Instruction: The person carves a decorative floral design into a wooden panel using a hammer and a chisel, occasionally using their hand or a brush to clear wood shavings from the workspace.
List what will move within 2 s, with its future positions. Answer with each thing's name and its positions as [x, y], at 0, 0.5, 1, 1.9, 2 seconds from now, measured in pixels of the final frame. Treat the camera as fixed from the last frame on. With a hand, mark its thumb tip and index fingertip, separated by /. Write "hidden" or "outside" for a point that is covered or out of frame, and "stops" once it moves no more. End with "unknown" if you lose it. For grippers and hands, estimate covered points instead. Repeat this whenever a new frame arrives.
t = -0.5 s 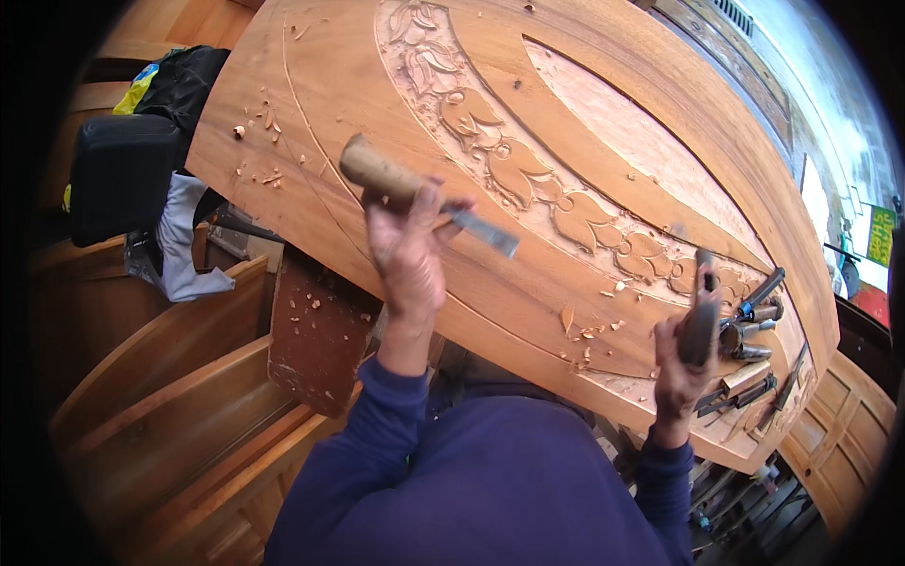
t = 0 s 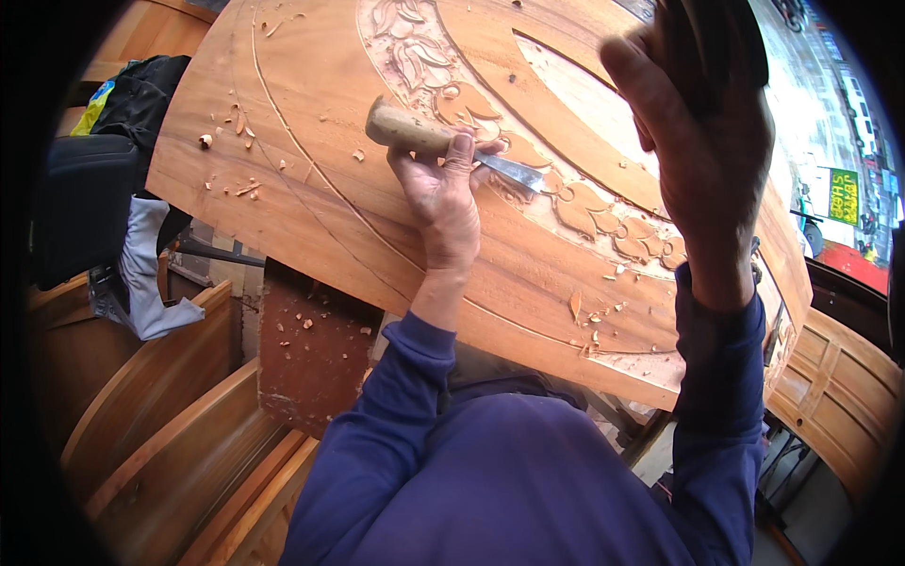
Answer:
wooden-handled flat chisel: [452, 146] [453, 148] [452, 149] [471, 151] [453, 157]
dark metal hammer: [711, 42] [336, 94] [367, 120] [360, 89] [319, 90]
left hand: [467, 136]/[430, 124] [480, 139]/[437, 126] [477, 139]/[438, 128] [489, 149]/[438, 135] [488, 150]/[436, 135]
right hand: [618, 58]/outside [389, 85]/[355, 93] [386, 73]/[345, 106] [442, 68]/[365, 94] [438, 70]/[363, 98]

